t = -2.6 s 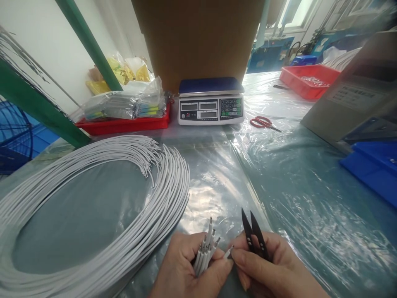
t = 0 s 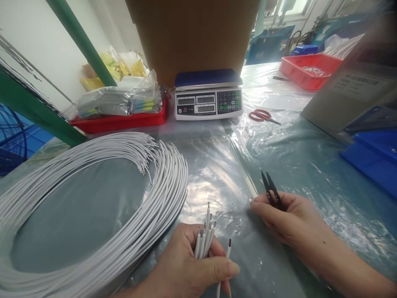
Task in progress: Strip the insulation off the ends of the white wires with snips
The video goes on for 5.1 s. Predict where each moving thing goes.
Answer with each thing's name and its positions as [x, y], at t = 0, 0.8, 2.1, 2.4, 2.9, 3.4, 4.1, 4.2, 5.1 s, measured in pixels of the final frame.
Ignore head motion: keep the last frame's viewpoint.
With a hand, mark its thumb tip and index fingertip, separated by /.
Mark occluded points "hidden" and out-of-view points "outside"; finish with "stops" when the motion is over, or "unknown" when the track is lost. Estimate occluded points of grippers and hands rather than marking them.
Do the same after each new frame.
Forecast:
black thread snips: [272, 193] [268, 189] [261, 254] [259, 257] [266, 269] [270, 280] [263, 289] [263, 283] [255, 277]
bunch of white wires: [205, 240] [207, 243] [204, 254] [200, 257] [201, 254] [197, 248] stops
single white wire: [228, 252] [231, 253] outside stops
left hand: [240, 264]/[220, 263] [239, 274]/[226, 266] [223, 284]/[224, 269] outside/[217, 269] [221, 286]/[218, 277] [221, 276]/[211, 279] [218, 273]/[211, 283] [216, 273]/[209, 286] [216, 285]/[209, 286]
right hand: [247, 203]/[255, 213] [248, 195]/[264, 218] [241, 272]/[251, 284] [241, 275]/[254, 289] [243, 285]/[231, 283] [240, 291]/[213, 260] outside/[211, 272] outside/[211, 270] outside/[208, 281]

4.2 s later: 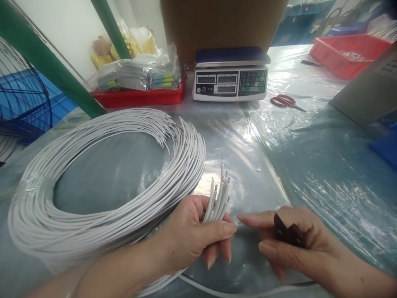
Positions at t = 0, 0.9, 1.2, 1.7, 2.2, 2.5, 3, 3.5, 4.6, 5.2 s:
black thread snips: [288, 233] [279, 230] [283, 226] [281, 223] [244, 223] [242, 224] [239, 223] [243, 226] [265, 206] [264, 206]
bunch of white wires: [216, 206] [218, 208] [217, 207] [220, 206] [214, 202] [215, 203] [216, 206] [209, 200] [220, 206] [222, 206]
left hand: [241, 224]/[233, 234] [240, 234]/[232, 235] [240, 229]/[233, 236] [240, 226]/[235, 240] [237, 217]/[231, 235] [236, 222]/[233, 237] [237, 224]/[233, 241] [233, 216]/[229, 229] [240, 227]/[238, 244] [244, 227]/[240, 241]
right hand: [259, 247]/[236, 222] [255, 250]/[230, 232] [259, 247]/[235, 222] [259, 239]/[239, 219] [241, 225]/[248, 270] [238, 220]/[243, 260] [237, 219]/[237, 265] [236, 231]/[256, 269] [231, 219]/[243, 237] [232, 221]/[250, 242]

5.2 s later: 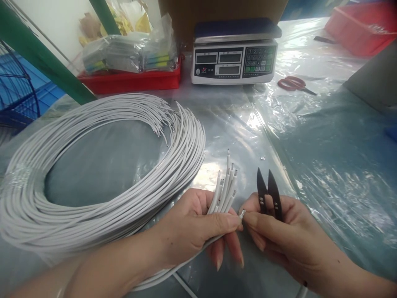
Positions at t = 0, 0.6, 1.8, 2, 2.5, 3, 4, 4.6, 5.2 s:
black thread snips: [269, 197] [270, 199] [272, 200] [271, 200] [269, 199] [269, 200] [282, 176] [286, 177] [273, 196]
bunch of white wires: [223, 197] [217, 197] [224, 201] [219, 200] [220, 199] [224, 202] [223, 202] [225, 205] [225, 205]
left hand: [247, 220]/[242, 235] [246, 222]/[236, 229] [256, 223]/[244, 236] [257, 240]/[234, 225] [253, 222]/[239, 228] [249, 222]/[250, 243] [242, 223]/[240, 227] [247, 232]/[239, 227] [254, 227]/[250, 233]
right hand: [233, 214]/[253, 235] [239, 212]/[239, 219] [240, 213]/[242, 222] [241, 212]/[245, 225] [237, 211]/[246, 226] [237, 212]/[242, 226] [256, 183]/[253, 179] [254, 187]/[255, 188] [240, 210]/[254, 227]

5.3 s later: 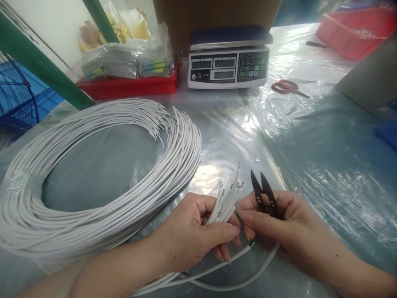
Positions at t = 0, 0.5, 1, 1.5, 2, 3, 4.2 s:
black thread snips: [265, 197] [265, 198] [278, 213] [280, 230] [276, 216] [241, 214] [258, 193]
bunch of white wires: [223, 209] [222, 202] [213, 197] [209, 198] [213, 197] [210, 194] [210, 195]
left hand: [250, 229]/[244, 235] [241, 218]/[237, 226] [238, 218]/[228, 219] [234, 221]/[223, 220] [237, 215]/[226, 221] [236, 208]/[222, 217] [234, 210]/[223, 218]
right hand: [234, 213]/[245, 227] [234, 208]/[247, 228] [242, 216]/[240, 221] [242, 230]/[235, 211] [241, 219]/[233, 206] [235, 205]/[257, 249] [229, 199]/[229, 204]

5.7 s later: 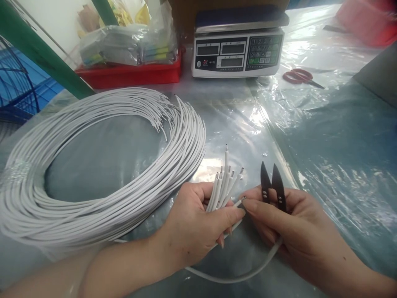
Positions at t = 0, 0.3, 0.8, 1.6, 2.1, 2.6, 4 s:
left hand: [244, 213]/[233, 218] [246, 216]/[235, 221] [247, 213]/[238, 223] [248, 211]/[238, 223] [247, 209]/[237, 217] [246, 209]/[237, 219] [247, 213]/[239, 224]
right hand: [239, 197]/[241, 207] [237, 198]/[242, 209] [241, 197]/[243, 210] [239, 202]/[250, 219] [249, 200]/[247, 205] [244, 199]/[244, 208] [240, 200]/[244, 213]

